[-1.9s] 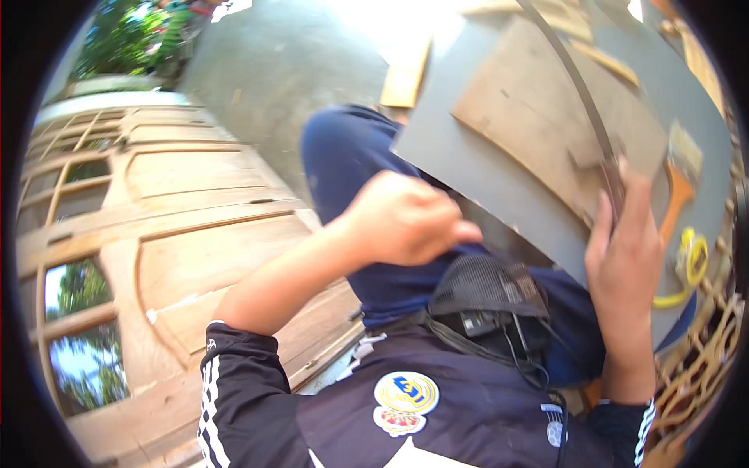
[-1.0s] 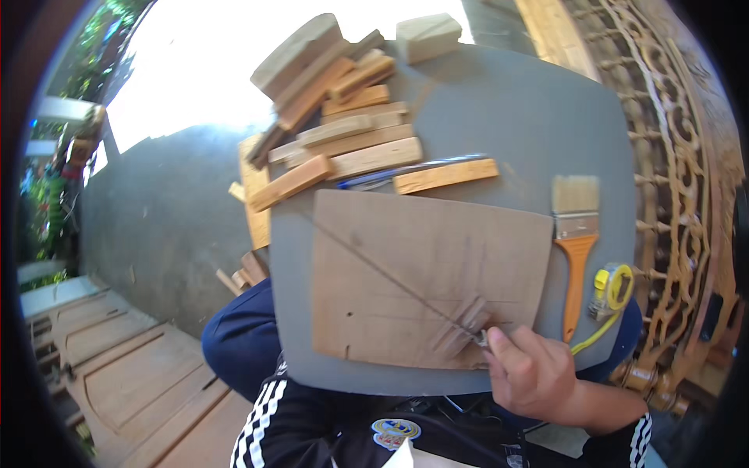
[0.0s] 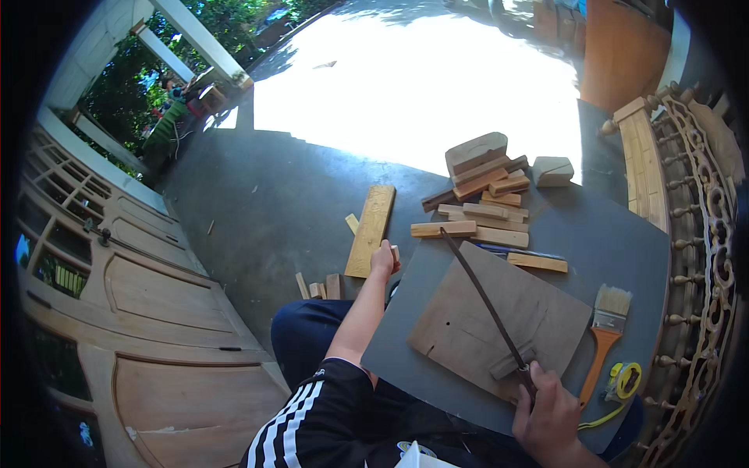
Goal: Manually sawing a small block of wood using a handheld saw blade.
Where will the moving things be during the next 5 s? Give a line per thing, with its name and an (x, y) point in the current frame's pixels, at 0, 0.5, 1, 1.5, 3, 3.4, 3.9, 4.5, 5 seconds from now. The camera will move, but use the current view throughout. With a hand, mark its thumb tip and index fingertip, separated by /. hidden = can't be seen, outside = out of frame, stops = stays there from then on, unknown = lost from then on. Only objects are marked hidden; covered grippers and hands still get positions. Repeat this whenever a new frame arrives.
thin dark saw blade: (487, 302) (484, 298) (486, 310) (472, 306) (492, 293) (491, 278) (497, 293) (473, 299) (477, 298)
small dark grooved wood block: (513, 362) (513, 362) (513, 362) (513, 362) (517, 349) (523, 332) (517, 339) (508, 348) (505, 347)
small pale wood cube: (394, 256) (393, 74) (562, 165) (568, 179) (562, 184) stops
chunky tapered wood block with a slit: (552, 172) (552, 172) (548, 178) (568, 245) stops
left hand: (390, 237)/(396, 247) (400, 75)/(396, 75) (548, 163)/(534, 148) (564, 188)/(552, 184) (514, 352)/(509, 339) (514, 344)/(508, 333) (519, 349)/(517, 331) (505, 366)/(505, 351) unknown
right hand: (522, 393)/(533, 365) (516, 382)/(521, 347) (503, 389)/(510, 352) (502, 389)/(508, 358) (525, 370)/(532, 348) (527, 358)/(532, 339) (527, 357)/(538, 334) (513, 353)/(523, 338) (512, 353)/(521, 340)

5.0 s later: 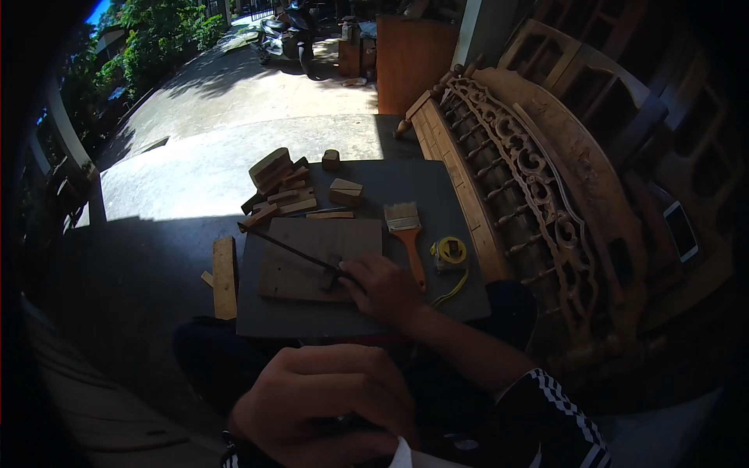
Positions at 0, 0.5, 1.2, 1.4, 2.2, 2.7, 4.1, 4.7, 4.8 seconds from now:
thin dark saw blade: (295, 252) (297, 251) (294, 253) (297, 252) (293, 250) (291, 248) (330, 263) (351, 271) (346, 270)
left hand: (408, 463)/(406, 435) (417, 451)/(390, 410) (317, 286)/(304, 285) (328, 283)/(316, 278) (333, 280)/(323, 276) stops
right hand: (345, 283)/(345, 269) (343, 281)/(344, 266) (346, 282)/(339, 264) (352, 284)/(341, 264) (352, 285)/(333, 259) (352, 284)/(330, 260) (406, 300)/(381, 279) (429, 312)/(409, 293) (421, 310)/(400, 289)

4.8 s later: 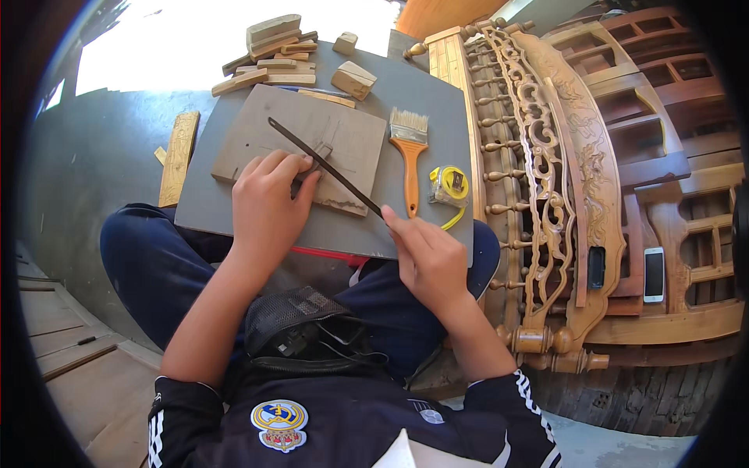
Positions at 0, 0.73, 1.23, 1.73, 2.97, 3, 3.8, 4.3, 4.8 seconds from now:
thin dark saw blade: (328, 167) (338, 175) (333, 159) (295, 134) (329, 183) (333, 180) (336, 171) (284, 115) (343, 183)
small dark grooved wood block: (315, 161) (314, 160) (329, 156) (317, 148) (295, 149) (300, 147) (314, 146) (316, 155) (314, 149)
left hand: (312, 176)/(304, 165) (312, 171)/(302, 164) (323, 172)/(315, 162) (313, 166)/(306, 156) (288, 161)/(282, 154) (292, 160)/(286, 152) (305, 158)/(298, 150) (307, 166)/(303, 156) (304, 166)/(298, 157)
right hand: (401, 239)/(388, 209) (408, 250)/(396, 218) (401, 223)/(392, 198) (353, 183)/(343, 160) (388, 256)/(380, 234) (387, 253)/(380, 231) (392, 244)/(382, 222) (336, 174)/(324, 147) (394, 252)/(387, 229)

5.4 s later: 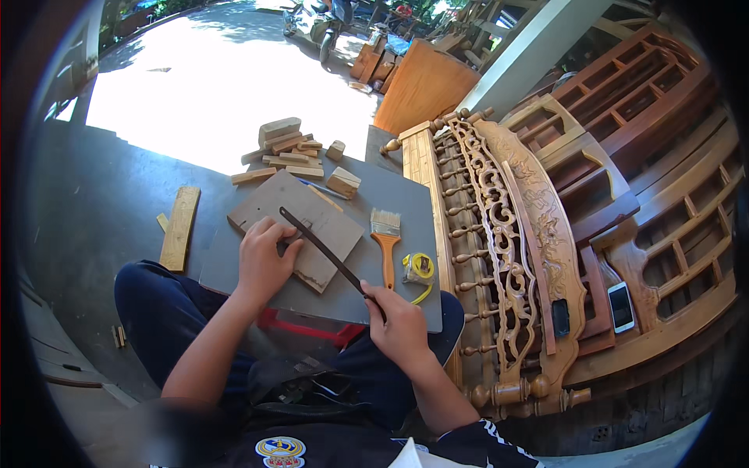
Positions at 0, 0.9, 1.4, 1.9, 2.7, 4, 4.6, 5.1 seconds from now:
thin dark saw blade: (324, 249) (297, 225) (275, 200) (293, 221) (284, 205) (300, 229) (285, 242) (285, 244)
small dark grooved wood block: (297, 232) (299, 233) (292, 236) (299, 233) (299, 229) (293, 225) (301, 264) (304, 266)
flat brown wooden board: (296, 228) (296, 228) (296, 228) (296, 228) (296, 228) (293, 229) (294, 259) (296, 261)
grey tabletop panel: (325, 232) (325, 232) (325, 232) (325, 232) (325, 232) (325, 232) (325, 232) (313, 256)
left hand: (297, 243)/(290, 236) (296, 246)/(292, 237) (295, 245)/(292, 238) (295, 243)/(290, 236) (291, 241)/(289, 229) (286, 233)/(285, 220) (292, 277)/(287, 262) (295, 106)/(279, 105)
right hand: (370, 302)/(366, 287) (346, 285)/(334, 262) (310, 250)/(304, 228) (333, 273)/(326, 252) (320, 258)/(313, 237) (338, 296)/(330, 268) (334, 311)/(324, 279) (331, 319)/(324, 286)

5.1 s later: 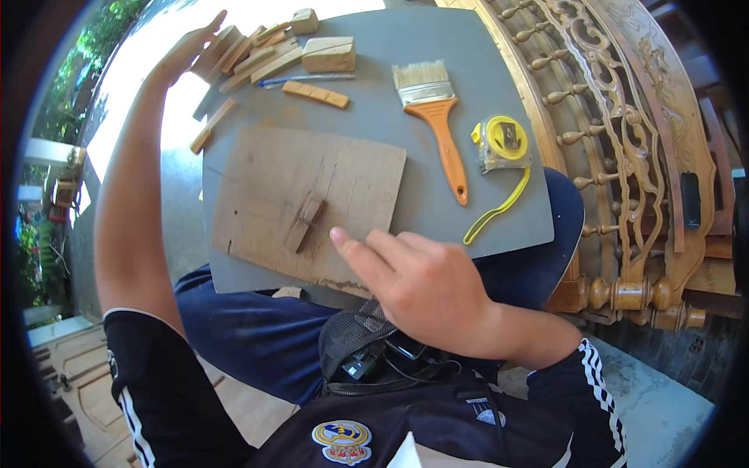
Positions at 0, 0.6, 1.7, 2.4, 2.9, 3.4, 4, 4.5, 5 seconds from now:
thin dark saw blade: (265, 203) (261, 211) (286, 215) (267, 194) (285, 196) (271, 199) (265, 200) (260, 203) (289, 184)
small dark grooved wood block: (305, 222) (305, 222) (305, 222) (304, 216) (316, 225) (309, 224) (298, 217) (289, 220) (309, 209)
small pale wood cube: (304, 22) (304, 22) (373, 59) (355, 63) stops
grey tabletop panel: (363, 146) (362, 165) (343, 146) stops
left hand: (221, 19)/(217, 29) (250, 49)/(246, 54) (368, 78)/(366, 44) (294, 240)/(278, 234) (303, 243)/(282, 229) (303, 242)/(282, 229) (295, 240)/(275, 236) (296, 231)/(273, 226) (315, 215)/(288, 206)
right hand: (376, 275)/(347, 233) (367, 284)/(339, 252) (385, 277)/(344, 237) (373, 272)/(339, 233) (366, 273)/(338, 240) (366, 271)/(335, 238) (361, 279)/(324, 235) (359, 270)/(323, 232) (374, 246)/(342, 218)

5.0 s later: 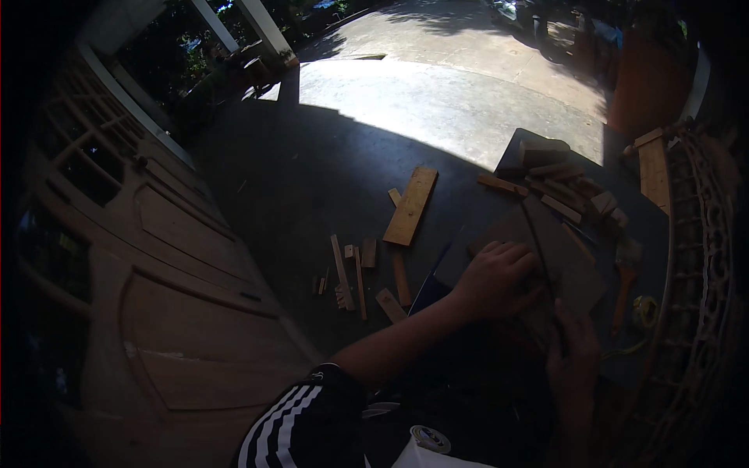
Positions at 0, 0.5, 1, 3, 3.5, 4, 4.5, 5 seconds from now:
thin dark saw blade: (542, 257) (549, 249) (541, 254) (546, 259) (549, 288) (549, 269) (549, 277) (554, 292)
right hand: (555, 330)/(556, 301) (559, 332)/(561, 302) (550, 341)/(565, 304) (559, 333)/(565, 318) (558, 370)/(569, 352) (557, 343)/(564, 331) (559, 353)/(567, 339) (563, 371)/(571, 357)

